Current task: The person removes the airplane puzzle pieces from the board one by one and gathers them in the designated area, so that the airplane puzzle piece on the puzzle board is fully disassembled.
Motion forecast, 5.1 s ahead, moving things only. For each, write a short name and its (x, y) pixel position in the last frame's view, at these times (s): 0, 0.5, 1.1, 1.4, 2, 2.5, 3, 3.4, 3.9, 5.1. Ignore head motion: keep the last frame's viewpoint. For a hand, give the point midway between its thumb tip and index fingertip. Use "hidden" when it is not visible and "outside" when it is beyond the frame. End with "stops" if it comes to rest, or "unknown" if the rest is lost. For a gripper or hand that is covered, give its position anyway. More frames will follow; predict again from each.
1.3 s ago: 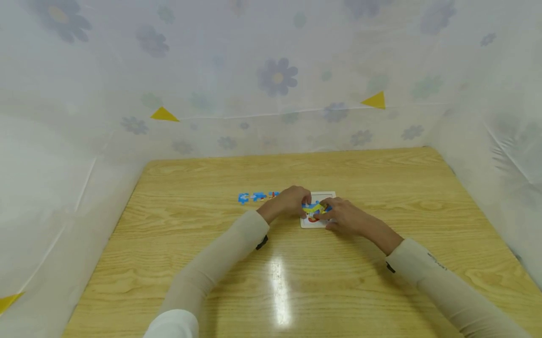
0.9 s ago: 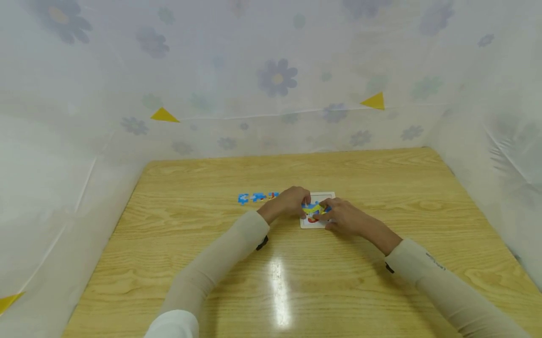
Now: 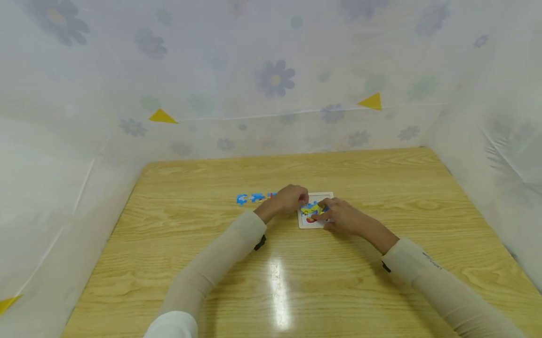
blue and yellow puzzle piece: (307, 208) (305, 208) (297, 208) (288, 206) (269, 202) (254, 205) (246, 209) (242, 212) stops
left hand: (309, 203) (307, 202) (298, 201) (288, 201) (269, 196) (254, 198) (246, 202) (242, 206) (242, 207) (264, 193)

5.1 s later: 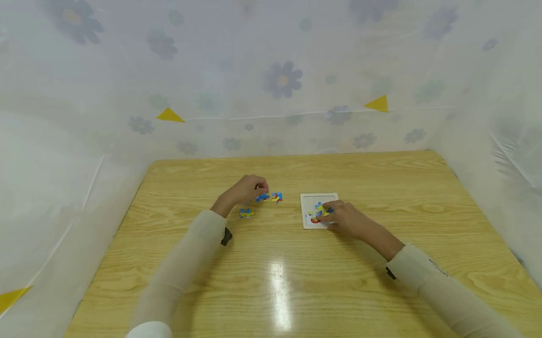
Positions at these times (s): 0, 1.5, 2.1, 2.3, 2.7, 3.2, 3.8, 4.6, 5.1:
mostly yellow puzzle piece: (320, 208) (320, 208) (322, 209) (322, 209) (322, 209) (322, 209) (320, 210) (306, 209) (287, 209)
left hand: (269, 193) (319, 205) (321, 212) (322, 211) (322, 210) (323, 206) (321, 199) (308, 199) (289, 199)

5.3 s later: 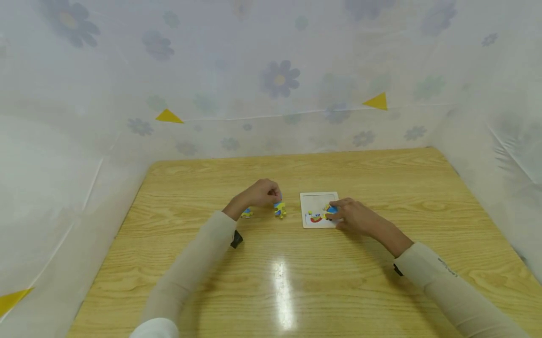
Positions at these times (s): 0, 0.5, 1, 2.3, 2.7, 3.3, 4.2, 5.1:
mostly yellow puzzle piece: (280, 209) (268, 211) (262, 212) stops
left hand: (282, 199) (270, 202) (265, 203) (268, 197) (282, 195) (307, 196) (328, 208) (330, 211)

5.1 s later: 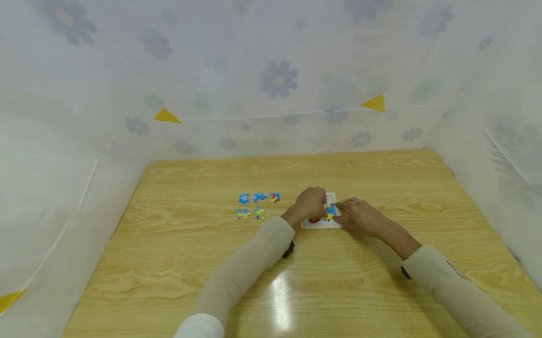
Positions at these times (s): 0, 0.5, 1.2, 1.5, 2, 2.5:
blue puzzle piece with yellow and red edge: (330, 210) (330, 210) (328, 210) (313, 211) (290, 209) (279, 212)
left hand: (328, 212) (329, 205) (326, 203) (311, 205) (287, 203) (278, 207)

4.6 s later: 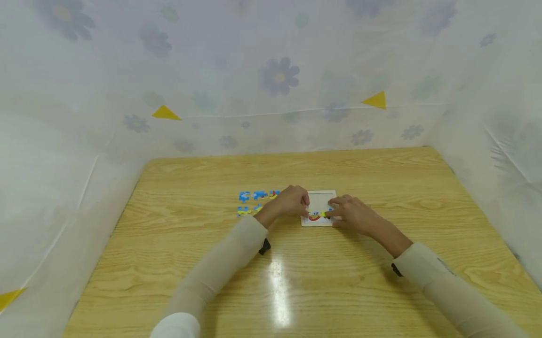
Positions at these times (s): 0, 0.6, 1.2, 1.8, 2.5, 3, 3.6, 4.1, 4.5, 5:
white and red corner puzzle piece: (309, 218) (310, 218) (310, 218) (310, 216) (301, 215) (283, 215) (262, 218) (249, 222) (243, 227) (241, 229)
left hand: (310, 211) (312, 217) (313, 216) (311, 207) (303, 207) (286, 206) (265, 210) (253, 212) (246, 218) (245, 220)

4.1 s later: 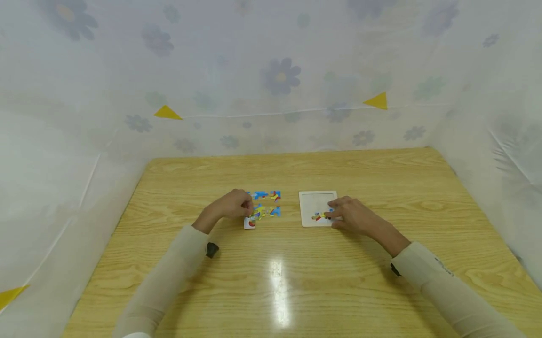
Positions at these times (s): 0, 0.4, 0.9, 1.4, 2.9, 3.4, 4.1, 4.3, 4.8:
left hand: (253, 213) (247, 218) (246, 220) (250, 215) (313, 214) (318, 217) (320, 219) (320, 217) (318, 211)

